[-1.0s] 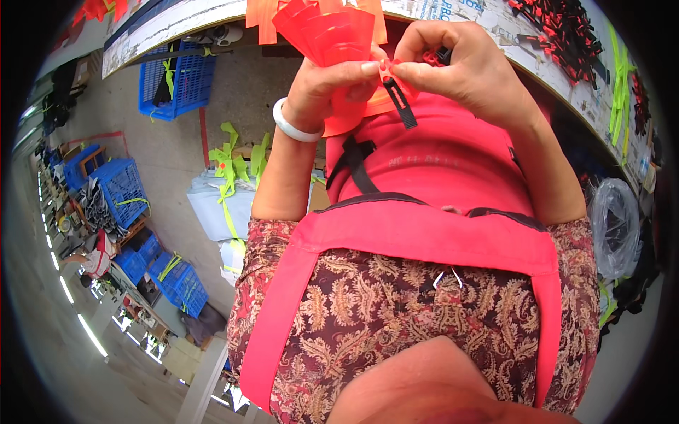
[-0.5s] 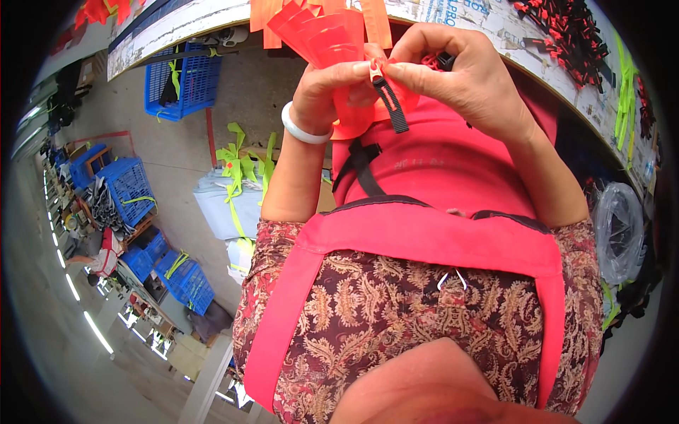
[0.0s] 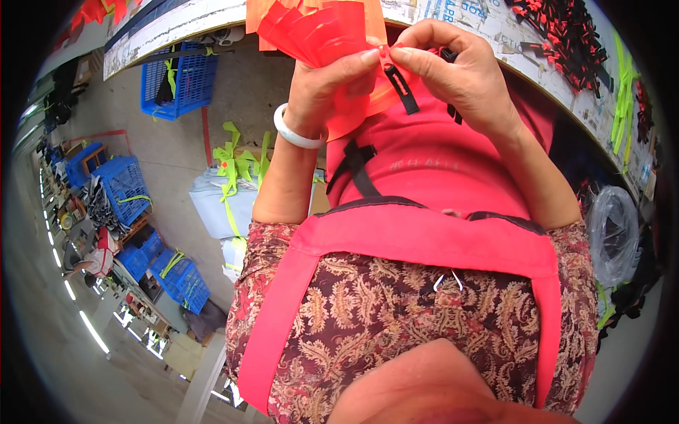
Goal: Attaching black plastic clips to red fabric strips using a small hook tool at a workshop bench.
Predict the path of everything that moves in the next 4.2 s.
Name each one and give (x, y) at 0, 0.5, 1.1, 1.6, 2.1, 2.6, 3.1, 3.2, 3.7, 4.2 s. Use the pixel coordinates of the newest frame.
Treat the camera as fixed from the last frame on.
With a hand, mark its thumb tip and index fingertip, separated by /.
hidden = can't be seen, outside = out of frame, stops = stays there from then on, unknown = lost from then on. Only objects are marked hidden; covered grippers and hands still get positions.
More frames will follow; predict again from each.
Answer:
bundle of red fabric strips: (331, 45) (327, 42) (335, 52) (316, 41) (335, 51) stops
red slider clip with black pull tab: (399, 84) (396, 80) (400, 85) (381, 75) (386, 89) (390, 93) (395, 85) (395, 85) (389, 83) (392, 88)
handful of black and red clips: (448, 57) (452, 55) (447, 58) (439, 79) (446, 68) stops
left hand: (365, 56)/(374, 48) (372, 51)/(375, 39) (377, 64)/(376, 52) (364, 49)/(368, 42) (367, 55)/(372, 54) (373, 62)/(378, 54) (376, 57)/(380, 51) (377, 57)/(382, 50) (368, 54)/(373, 51) (373, 60)/(378, 55)
right hand: (401, 57)/(400, 58) (404, 48)/(398, 44) (400, 56)/(398, 54) (402, 76)/(403, 72) (400, 66)/(402, 65) (401, 63)/(400, 62) (406, 58)/(405, 56) (406, 57)/(405, 53) (403, 65)/(404, 64) (404, 64)/(403, 61)

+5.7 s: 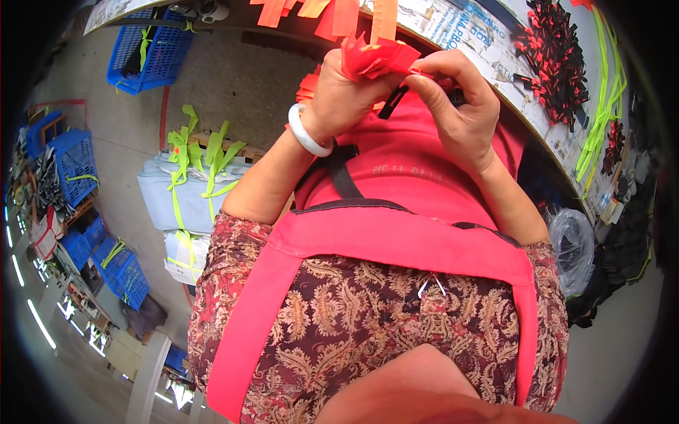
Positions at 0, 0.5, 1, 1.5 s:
bundle of red fabric strips: (371, 59) (376, 61) (391, 60) (396, 46)
red slider clip with black pull tab: (394, 101) (394, 107) (399, 103) (421, 95)
left hand: (405, 77)/(408, 65) (404, 82)/(409, 69) (408, 78)/(414, 71) (420, 73)/(422, 70)
right hand: (412, 82)/(416, 68) (409, 84)/(417, 68) (416, 79)/(422, 69) (433, 75)/(431, 73)

